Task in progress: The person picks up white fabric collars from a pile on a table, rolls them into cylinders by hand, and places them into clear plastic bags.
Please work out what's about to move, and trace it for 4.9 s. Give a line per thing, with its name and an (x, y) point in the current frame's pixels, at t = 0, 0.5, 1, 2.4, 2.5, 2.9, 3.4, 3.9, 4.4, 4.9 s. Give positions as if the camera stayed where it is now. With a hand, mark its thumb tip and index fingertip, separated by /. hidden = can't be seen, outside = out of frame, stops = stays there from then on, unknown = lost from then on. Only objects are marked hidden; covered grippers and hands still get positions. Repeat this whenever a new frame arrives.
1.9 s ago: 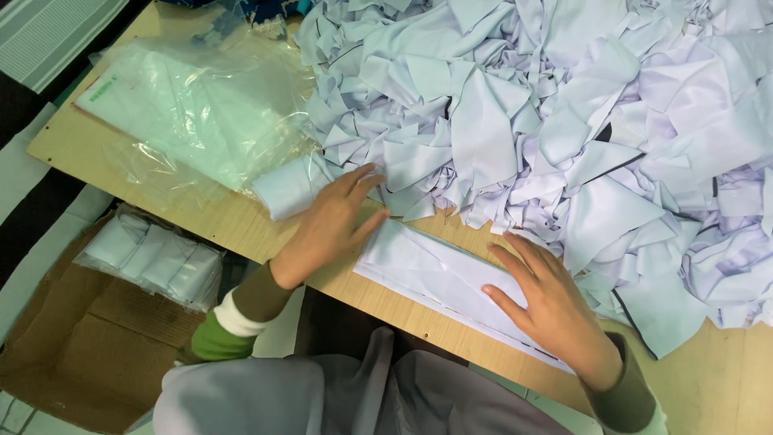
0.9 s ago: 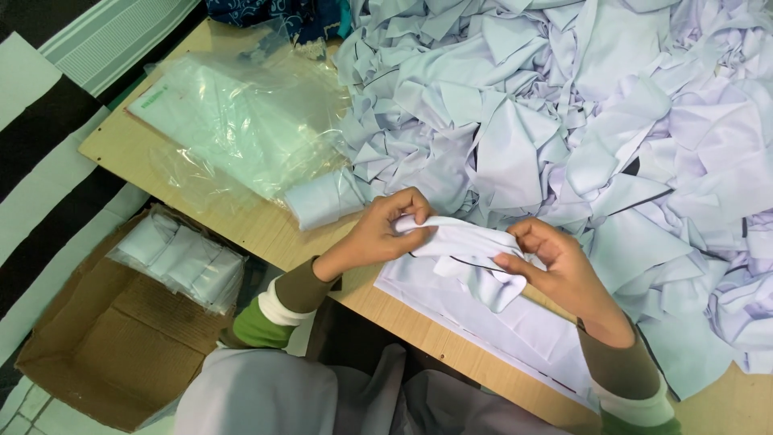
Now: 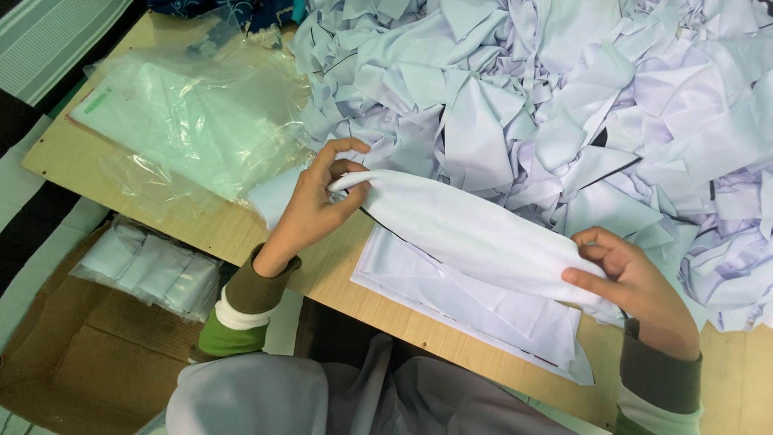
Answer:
white fabric piece with black edge: (471, 238) (505, 277) (480, 290) (475, 293) (477, 294) (476, 293) (469, 288) (470, 289) stops
left hand: (362, 187)/(368, 158) (373, 235)/(395, 237) (376, 244)/(388, 243) (383, 251)/(375, 247) (384, 250)/(375, 246) (380, 246)/(376, 240) (379, 246)/(373, 244) (381, 245)/(370, 239) (392, 249)/(374, 244) (395, 262)/(376, 208)
right hand: (567, 276)/(567, 257) (630, 321)/(623, 303) (574, 312)/(573, 302) (580, 354)/(574, 349) (571, 356)/(568, 352) (565, 320)/(560, 307) (482, 311)/(476, 284) (497, 323)/(506, 291) (487, 341)/(494, 294) (498, 291)/(486, 277)

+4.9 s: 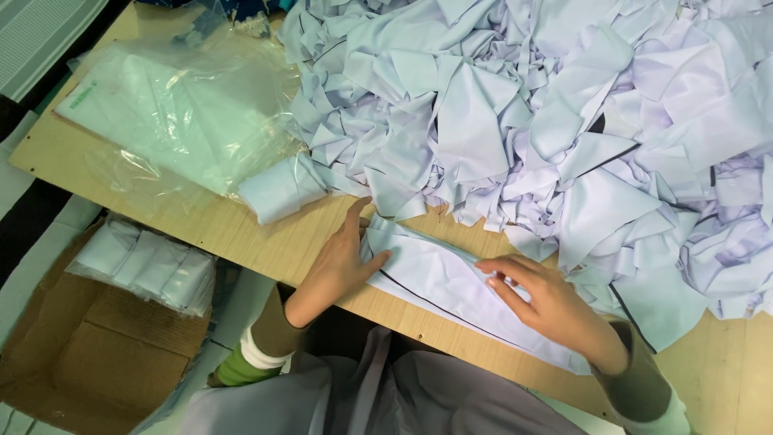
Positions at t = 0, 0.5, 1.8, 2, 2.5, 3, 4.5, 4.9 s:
bundle of white fabric collars: (465, 292) (447, 287) (443, 283) (443, 280) (438, 269) (443, 276) (464, 281) (456, 258)
left hand: (385, 256)/(365, 201) (399, 265)/(381, 211) (420, 274)/(397, 264) (415, 276)/(404, 262) (421, 275)/(413, 259) (413, 295)/(419, 283) (446, 293)/(434, 270) (444, 270)/(422, 235)
right hand: (489, 284)/(477, 270) (433, 246)/(425, 241) (435, 257)/(429, 226) (447, 235)/(441, 213) (436, 261)/(423, 239) (447, 255)/(434, 254) (459, 277)/(460, 258) (458, 251)/(454, 231)

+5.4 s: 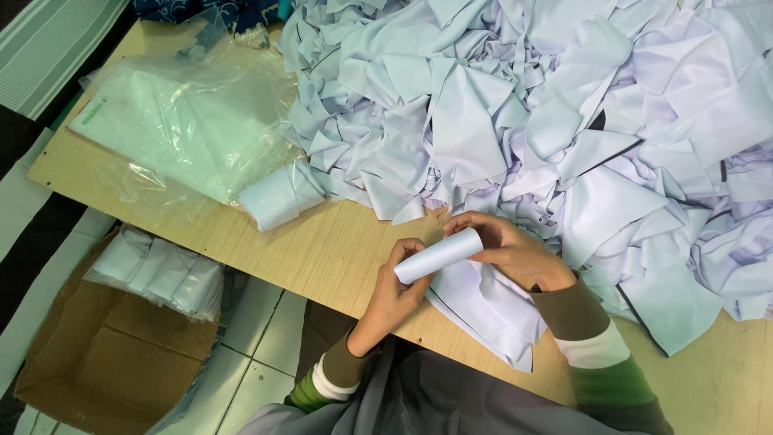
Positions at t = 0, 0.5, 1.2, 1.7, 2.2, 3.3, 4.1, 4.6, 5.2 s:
bundle of white fabric collars: (447, 265) (445, 268) (437, 260) (422, 258) (422, 260) (435, 254) (431, 257) (426, 255) (415, 242)
left hand: (430, 268)/(423, 252) (422, 272)/(417, 260) (427, 288)/(401, 233) (420, 273)/(392, 236) (416, 267)/(399, 251) (417, 291)/(405, 236) (422, 266)/(424, 236) (422, 272)/(418, 248) (414, 264)/(407, 224)
right hand: (464, 257)/(449, 230) (458, 250)/(441, 223) (451, 258)/(453, 211) (450, 258)/(433, 244) (433, 265)/(436, 254) (448, 259)/(438, 248) (454, 254)/(436, 235) (462, 240)/(443, 207) (439, 250)/(434, 240)

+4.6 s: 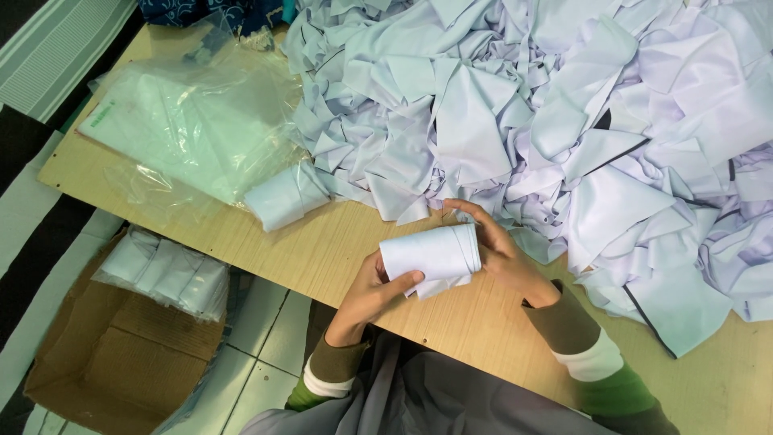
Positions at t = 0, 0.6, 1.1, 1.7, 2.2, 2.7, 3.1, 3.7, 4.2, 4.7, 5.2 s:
bundle of white fabric collars: (430, 256) (419, 244) (420, 241) (380, 231) (333, 219) (301, 203) (318, 197) (355, 144) (357, 146) (358, 146) (381, 149)
clear plastic bag containing a fabric roll: (287, 195) (287, 195) (287, 195) (287, 195) (287, 195) (287, 195) (279, 186) (289, 204) (258, 203) (234, 202) (275, 219)
left hand: (426, 273)/(423, 249) (419, 266)/(411, 225) (408, 262)/(406, 232) (378, 270)/(367, 230) (333, 252)/(303, 214) (310, 237)/(277, 197) (307, 230)/(261, 190) (231, 224)/(237, 195) (269, 229)/(276, 209) (281, 200)/(264, 171) (306, 246)/(310, 247)
right hand: (467, 242)/(447, 209) (443, 252)/(438, 241) (433, 252)/(423, 221) (396, 217)/(378, 201) (331, 228)/(324, 202) (299, 202)/(280, 203) (317, 194)/(308, 190) (359, 128)/(342, 134) (361, 128)/(344, 134) (361, 129)/(343, 133) (387, 132)/(371, 132)

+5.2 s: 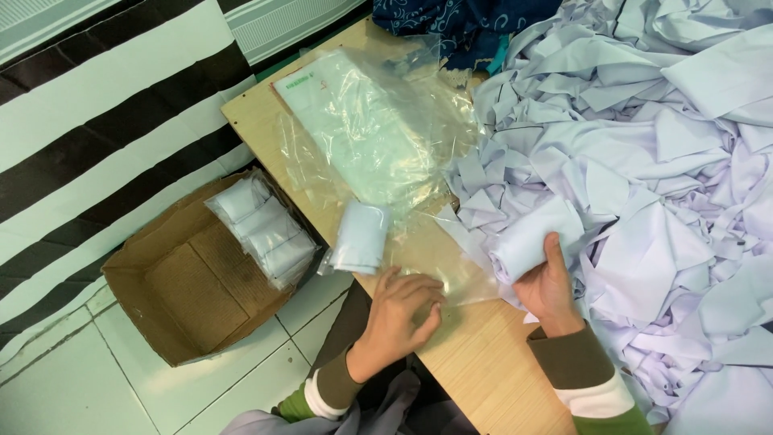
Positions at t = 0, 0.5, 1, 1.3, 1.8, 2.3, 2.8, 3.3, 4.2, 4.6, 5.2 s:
bundle of white fabric collars: (535, 240) (560, 306) (557, 315) (549, 309) (549, 311) (535, 323) (524, 319) (522, 323) (497, 339) (512, 321) (470, 299)
clear plastic bag containing a fabric roll: (399, 248) (405, 261) (411, 265) (411, 267) (410, 268) (413, 268) (413, 268) (411, 268) (424, 271) (421, 269) (432, 280)
left hand: (440, 305)/(441, 306) (513, 344)/(489, 323) (505, 321)/(507, 316) (506, 322)/(507, 316) (505, 336)/(512, 322) (517, 364)/(528, 324) (510, 352)/(522, 308) (532, 327)/(522, 286) (556, 346)/(541, 327) (511, 373)/(548, 291) (545, 373)/(560, 324)
right hand: (556, 234)/(529, 217) (580, 303)/(556, 279) (579, 321)/(558, 298) (555, 319)/(547, 292) (548, 323)/(544, 311) (522, 337)/(521, 333) (519, 331)/(512, 327) (517, 332)/(517, 339) (510, 349)/(510, 358) (529, 332)/(527, 330) (520, 370)/(519, 348)

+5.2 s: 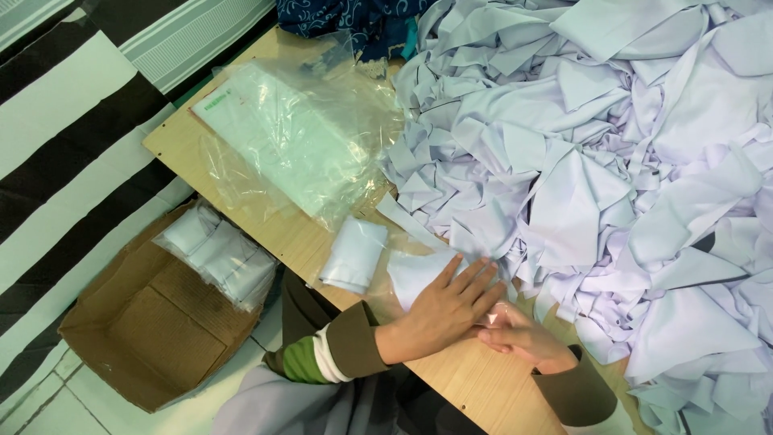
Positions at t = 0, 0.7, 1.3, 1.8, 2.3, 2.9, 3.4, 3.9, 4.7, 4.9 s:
bundle of white fabric collars: (425, 278) (432, 279) (429, 280) (429, 288) (431, 291) (430, 299) (433, 264) stops
clear plastic bag containing a fabric roll: (389, 268) (405, 271) (406, 266) (404, 269) (403, 269) (403, 272) (414, 266) (435, 266) (440, 266) (442, 268)
left hand: (498, 332)/(502, 282) (423, 307)/(406, 261) (417, 306)/(410, 263) (416, 306)/(415, 270) (415, 306)/(413, 278) (419, 320)/(423, 278) (458, 325)/(466, 293) (508, 350)/(522, 314) (425, 307)/(414, 228) (425, 309)/(413, 228)
right hand: (481, 336)/(479, 315) (485, 305)/(477, 272) (470, 310)/(458, 277) (449, 292)/(442, 268) (439, 294)/(433, 281) (429, 311)/(428, 275) (449, 304)/(449, 266) (457, 299)/(455, 273) (442, 292)/(455, 257) (458, 278)/(463, 275)

